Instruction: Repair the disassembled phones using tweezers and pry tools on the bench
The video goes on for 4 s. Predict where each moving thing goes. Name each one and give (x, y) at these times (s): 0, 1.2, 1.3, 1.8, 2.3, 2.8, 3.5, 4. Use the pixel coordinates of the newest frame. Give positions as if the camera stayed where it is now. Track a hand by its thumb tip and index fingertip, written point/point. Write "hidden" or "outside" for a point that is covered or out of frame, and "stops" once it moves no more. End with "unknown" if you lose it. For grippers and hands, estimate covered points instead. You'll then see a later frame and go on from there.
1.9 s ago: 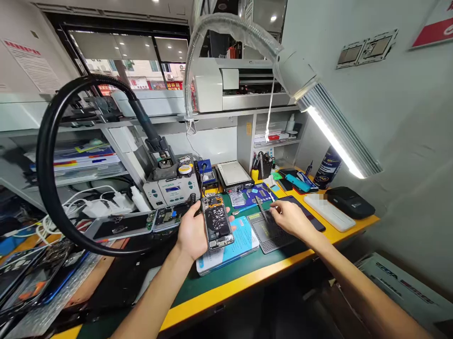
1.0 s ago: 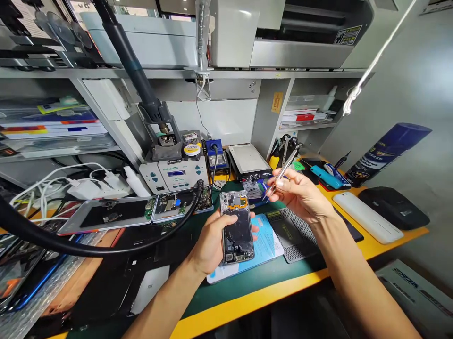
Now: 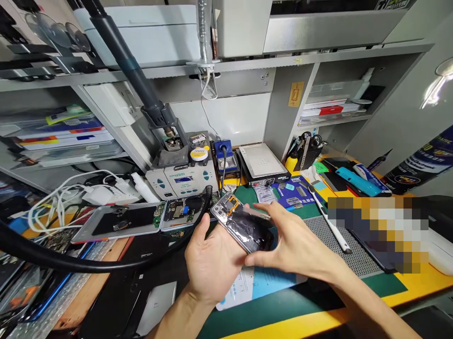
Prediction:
disassembled smartphone: (244, 224) (253, 250) (253, 250) (253, 251) (253, 251) (253, 253) (253, 250) (254, 250)
white cleaning toothbrush: (329, 222) (329, 222) (329, 222) (329, 222) (329, 222) (329, 222) (370, 158) (344, 120)
left hand: (209, 208)/(246, 200) (231, 228)/(244, 224) (232, 227)/(244, 223) (232, 230)/(244, 223) (232, 231)/(244, 225) (233, 231)/(246, 224) (232, 229)/(246, 223) (233, 226)/(246, 222)
right hand: (250, 254)/(253, 206) (280, 198)/(285, 199) (276, 199)/(282, 198) (275, 198)/(280, 192) (264, 198)/(269, 192) (273, 197)/(279, 191) (340, 164)/(340, 164) (321, 124)/(324, 122)

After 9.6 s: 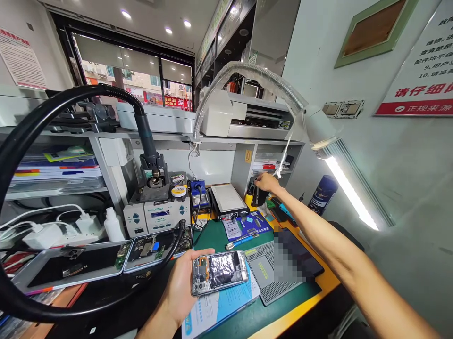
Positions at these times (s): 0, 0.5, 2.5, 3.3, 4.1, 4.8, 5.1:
right hand: (254, 183)/(257, 180) (256, 186)/(258, 184) (260, 167)/(262, 165) (267, 165)/(267, 165) (262, 166)/(265, 163) (268, 183)/(270, 182) (267, 187)/(268, 185)

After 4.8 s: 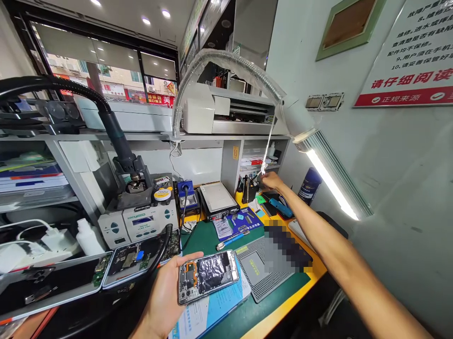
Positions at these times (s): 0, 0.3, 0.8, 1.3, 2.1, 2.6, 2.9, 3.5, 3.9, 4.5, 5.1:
disassembled smartphone: (208, 276) (208, 276) (208, 275) (208, 275) (204, 261) (201, 254) (208, 248) (207, 255) (209, 260) (202, 262) (203, 268)
silver precision screwdriver: hidden hidden hidden (267, 176) (257, 226) (238, 263) (246, 256) (248, 270) (250, 274) (244, 269) (241, 273)
left hand: (191, 257)/(202, 253) (192, 257)/(201, 251) (190, 256)/(201, 251) (190, 257)/(202, 252) (188, 249)/(196, 240) (176, 245)/(190, 244) (188, 253)/(190, 244) (203, 272)/(194, 240) (204, 274)/(196, 245) (191, 251)/(193, 256) (202, 258)/(196, 249)
right hand: (257, 179)/(259, 177) (256, 183)/(257, 180) (253, 181)/(255, 178) (271, 167)/(273, 166) (255, 221)/(251, 210) (224, 262)/(223, 261) (222, 256)/(246, 265) (238, 260)/(228, 251) (238, 269)/(229, 259) (224, 273)/(222, 273) (224, 277)/(241, 282)

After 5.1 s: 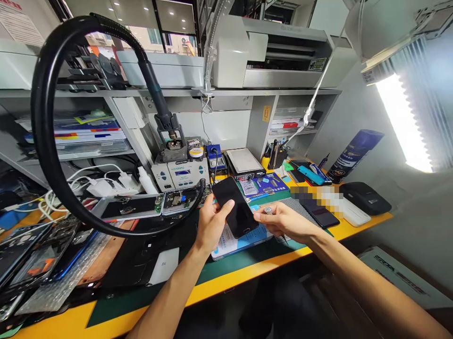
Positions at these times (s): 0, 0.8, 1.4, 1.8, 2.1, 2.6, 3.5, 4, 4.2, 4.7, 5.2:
disassembled smartphone: (236, 207) (231, 203) (229, 203) (229, 200) (229, 200) (225, 206) (228, 205) stops
silver precision screwdriver: (270, 215) (269, 225) (263, 232) (258, 223) (254, 229) (254, 214) (254, 200) stops
left hand: (235, 200)/(229, 195) (228, 195)/(222, 191) (226, 197)/(220, 189) (227, 196)/(220, 189) (225, 196)/(227, 194) (231, 201)/(233, 198) (231, 206)/(238, 203) (231, 207)/(240, 204) (230, 208)/(236, 203) (231, 210)/(236, 203) (226, 196)/(234, 196)
right hand: (255, 214)/(269, 222) (249, 219)/(254, 216) (242, 227)/(248, 218) (243, 223)/(245, 216) (249, 223)/(239, 210) (254, 215)/(246, 212) (261, 204)/(247, 202) (256, 196)/(248, 193) (240, 195)/(236, 192) (239, 190)/(240, 194) (240, 215)/(233, 213)

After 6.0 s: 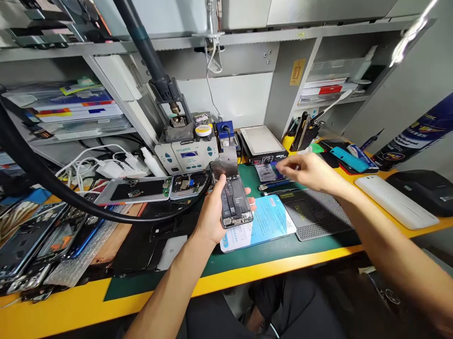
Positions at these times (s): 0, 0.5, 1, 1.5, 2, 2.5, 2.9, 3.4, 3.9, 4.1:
disassembled smartphone: (232, 198) (233, 201) (238, 177) (241, 184) (238, 188) (239, 187) (239, 188) (239, 187) (235, 186) (235, 185)
silver precision screwdriver: (277, 190) (277, 190) (287, 193) hidden (282, 286) (277, 289) (281, 289) (272, 292) (274, 291) (274, 282)
left hand: (225, 176)/(242, 184) (225, 182)/(242, 186) (230, 160)/(241, 158) (228, 169)/(247, 170) (225, 170)/(242, 172) (224, 170)/(242, 173) (224, 169)/(242, 174) (222, 170)/(241, 172) (220, 169)/(235, 171) (219, 168)/(235, 172)
right hand: (280, 170)/(276, 171) (287, 192)/(281, 191) (294, 189)/(292, 189) (281, 250)/(288, 243) (255, 242)/(254, 238) (253, 238)/(249, 237) (258, 240)/(254, 236) (254, 242)/(246, 238) (256, 240)/(250, 238) (254, 235)/(248, 233)

